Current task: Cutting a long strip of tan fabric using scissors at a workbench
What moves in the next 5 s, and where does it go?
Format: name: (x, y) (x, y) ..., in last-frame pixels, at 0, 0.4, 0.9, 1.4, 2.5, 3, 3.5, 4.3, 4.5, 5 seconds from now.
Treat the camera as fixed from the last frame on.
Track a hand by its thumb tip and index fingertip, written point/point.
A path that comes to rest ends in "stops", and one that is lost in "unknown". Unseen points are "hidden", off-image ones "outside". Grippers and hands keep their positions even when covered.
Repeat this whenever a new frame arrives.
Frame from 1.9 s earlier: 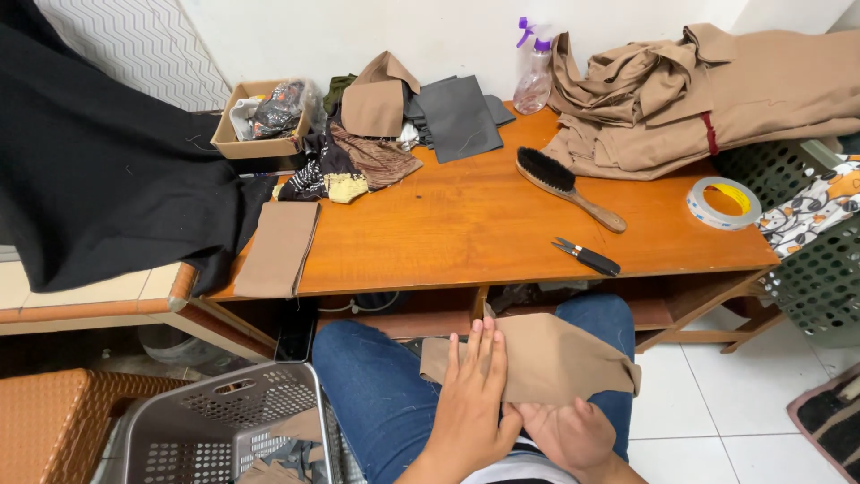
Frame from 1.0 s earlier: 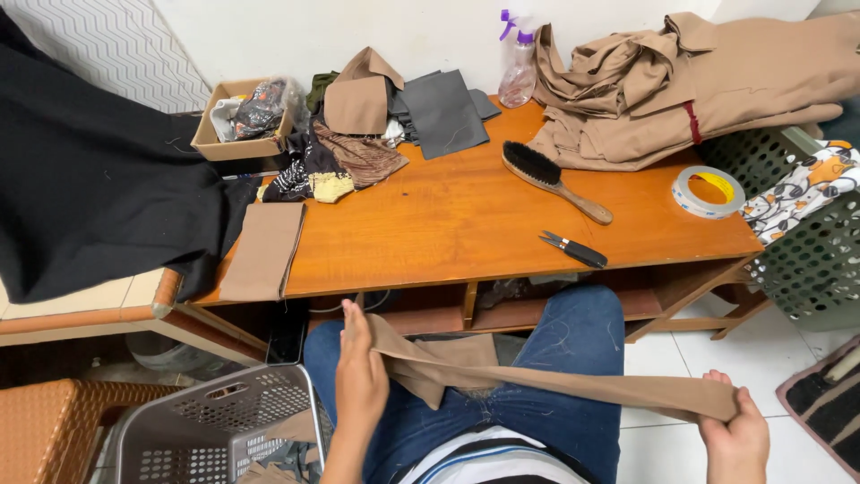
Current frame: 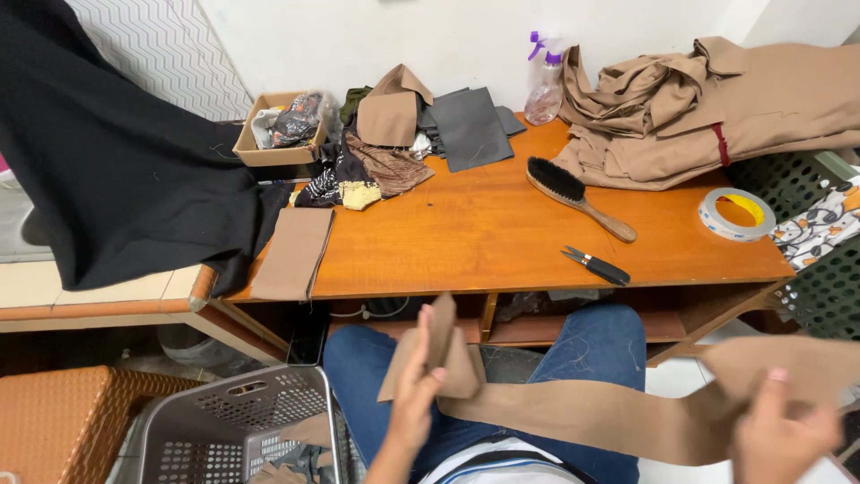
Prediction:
long tan fabric strip: (564, 410) (505, 382) (494, 387) (505, 390) (517, 397) (500, 392) (488, 389) stops
black thread snips: (597, 265) (597, 265) (597, 265) (597, 265) (578, 256) (587, 304) (550, 402) (548, 421) (546, 435) (549, 423)
left hand: (444, 369)/(423, 315) (460, 360)/(456, 332) (496, 389)/(508, 376) (453, 377)/(488, 362) (459, 375)/(479, 358) (426, 356)/(458, 346) (415, 358)/(446, 344) (461, 377)/(459, 358) (431, 363)/(426, 351) (427, 351)/(453, 346)
right hand: (783, 368)/(778, 394) (535, 420)/(477, 388) (507, 372)/(506, 367) (565, 347)/(574, 304) (574, 262)/(584, 231) (570, 300)/(570, 299) (507, 410)/(517, 412) (506, 434)/(496, 400) (502, 451)/(504, 454) (514, 443)/(518, 442)

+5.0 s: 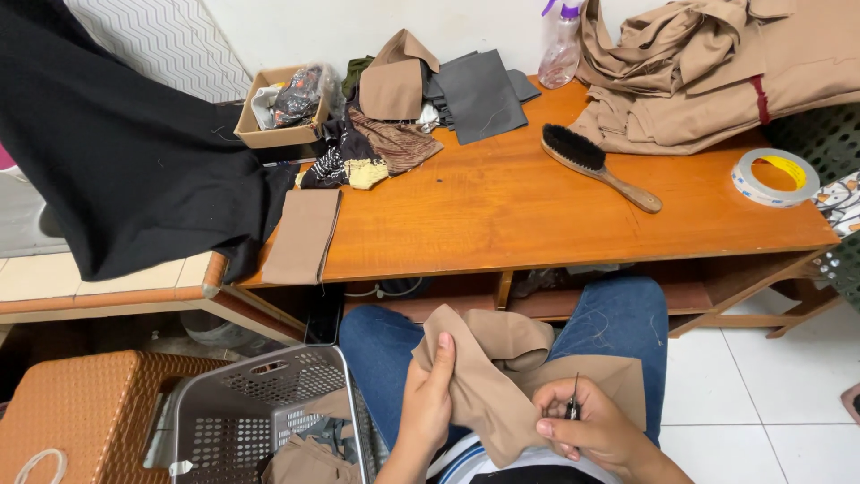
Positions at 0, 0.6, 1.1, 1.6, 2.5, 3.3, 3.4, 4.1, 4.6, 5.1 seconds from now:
black thread snips: (572, 406) (584, 406) (574, 418) (579, 405) (562, 401) (558, 431) (557, 430) (553, 427) (556, 429) (560, 432)
left hand: (444, 335)/(470, 329) (477, 355)/(486, 341) (471, 356)/(479, 352) (508, 402)/(499, 371) (504, 380)/(496, 356) (528, 407)/(507, 388) (527, 406)/(506, 391) (525, 401)/(503, 368) (527, 400)/(506, 363) (530, 402)/(504, 360)
right hand: (535, 426)/(540, 424) (548, 422)/(549, 420) (536, 435)/(541, 437) (551, 406)/(526, 390) (554, 415)/(528, 394) (556, 411)/(520, 403) (552, 406)/(511, 404) (545, 403)/(507, 418) (545, 401)/(508, 419) (549, 400)/(510, 407)

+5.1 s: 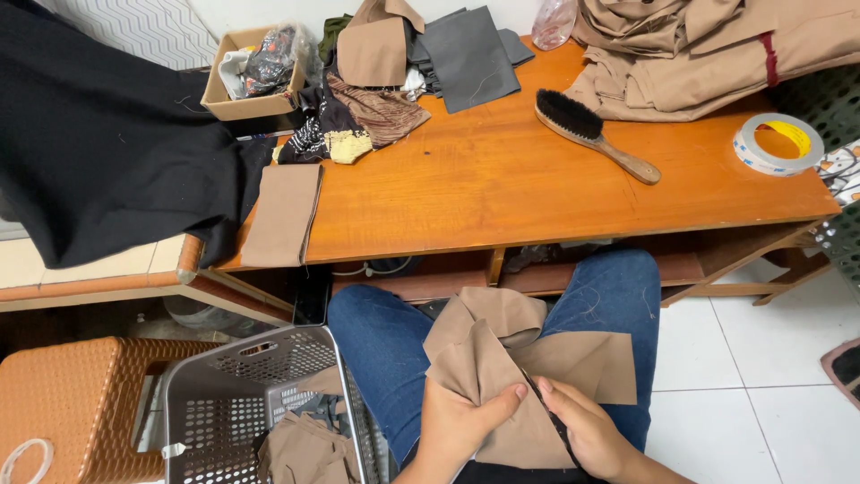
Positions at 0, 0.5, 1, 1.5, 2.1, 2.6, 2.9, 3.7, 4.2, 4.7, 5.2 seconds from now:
left hand: (521, 386)/(493, 343) (523, 386)/(493, 343) (522, 385)/(496, 344) (525, 385)/(498, 343) (527, 387)/(498, 346) (527, 386)/(505, 354) (521, 376)/(501, 344) (525, 381)/(515, 379) (526, 380)/(514, 369) (519, 372)/(518, 359) (527, 381)/(523, 375)
right hand: (540, 380)/(500, 388) (539, 380)/(501, 395) (538, 377)/(503, 396) (537, 375)/(504, 404) (541, 381)/(510, 387) (537, 375)/(513, 410) (540, 374)/(509, 400) (542, 372)/(508, 395) (541, 371)/(506, 397) (543, 371)/(509, 385) (545, 369)/(510, 382)

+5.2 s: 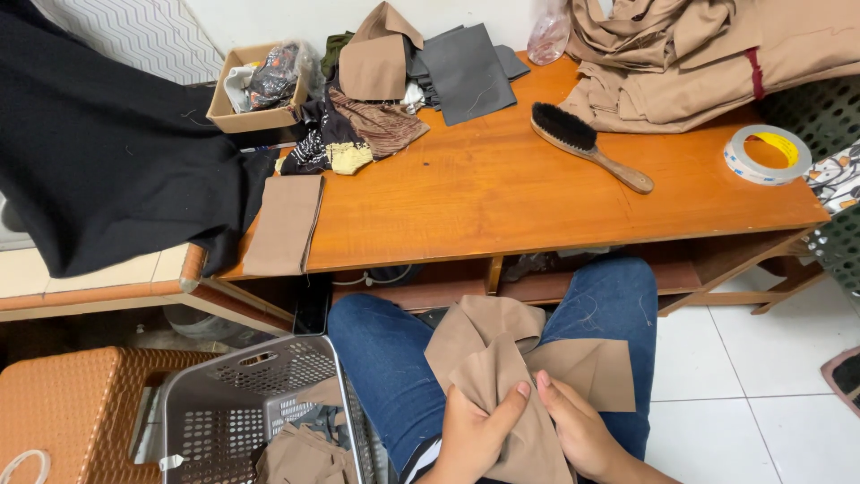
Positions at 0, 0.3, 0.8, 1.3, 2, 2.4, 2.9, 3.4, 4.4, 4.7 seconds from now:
left hand: (524, 385)/(519, 380) (524, 386)/(518, 374) (527, 387)/(524, 382) (526, 386)/(523, 378) (532, 389)/(534, 368) (531, 390)/(530, 373) (533, 391)/(534, 366) (535, 395)/(537, 365) stops
right hand: (542, 375)/(508, 388) (542, 374)/(507, 382) (541, 370)/(508, 384) (544, 369)/(508, 378) (541, 364)/(505, 382) (541, 362)/(511, 391) (547, 363)/(514, 364) (545, 357)/(505, 364) (546, 354)/(509, 361) (549, 353)/(518, 350)

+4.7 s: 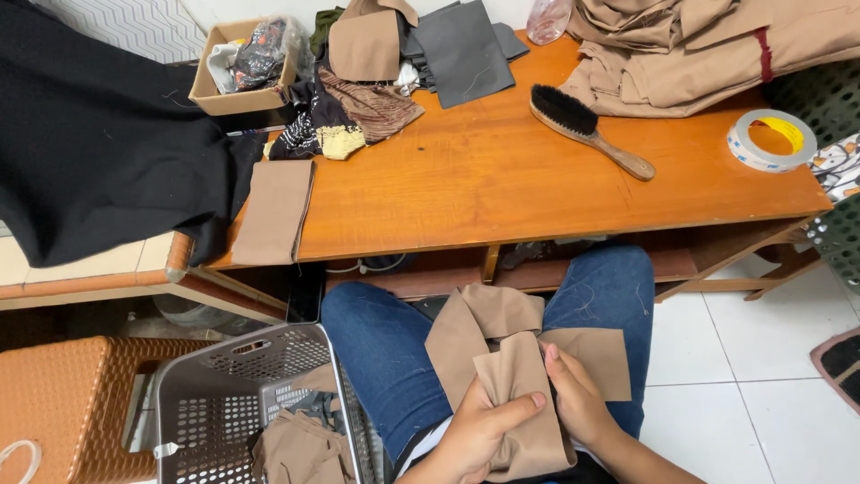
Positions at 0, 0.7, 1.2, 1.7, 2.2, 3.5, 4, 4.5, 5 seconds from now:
black thread snips: (552, 387) (552, 383) (552, 380) (551, 378) (561, 372) (581, 359) (617, 363) (606, 371) (609, 368)
left hand: (541, 394)/(541, 364) (542, 399)/(544, 363) (542, 397)/(548, 365) (545, 402)/(547, 361) (539, 395)/(542, 365) (513, 360)/(497, 340) (429, 330)/(436, 307) (469, 336)/(487, 341) (481, 348)/(494, 344)
right hand: (550, 346)/(518, 342) (549, 344)/(511, 359) (553, 342)/(524, 367) (551, 340)/(526, 370) (577, 338)/(556, 364) (533, 357)/(577, 365) (558, 360)/(609, 371) (549, 374)/(598, 380) (552, 367)/(597, 376)

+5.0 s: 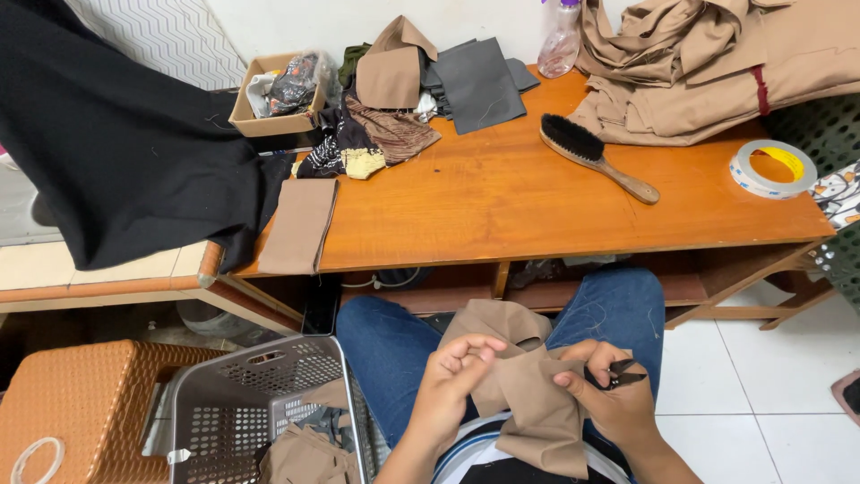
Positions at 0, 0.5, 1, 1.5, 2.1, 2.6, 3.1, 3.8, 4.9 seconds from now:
black thread snips: (615, 376) (608, 375) (571, 390) (609, 355) (595, 359) (619, 344) (619, 344) (617, 349) (589, 364)
left hand: (494, 352)/(505, 349) (519, 384)/(491, 327) (526, 390)/(478, 310) (527, 392)/(488, 315) (510, 368)/(498, 324) (519, 381)/(514, 365) (517, 371)/(520, 375) (465, 343)/(485, 356) (505, 359)/(525, 369)
right hand: (560, 375)/(604, 384) (567, 375)/(608, 382) (520, 386)/(568, 397) (559, 350)/(607, 368) (544, 371)/(594, 372) (569, 338)/(621, 351) (572, 335)/(623, 351) (570, 346)/(620, 354) (537, 368)/(586, 375)

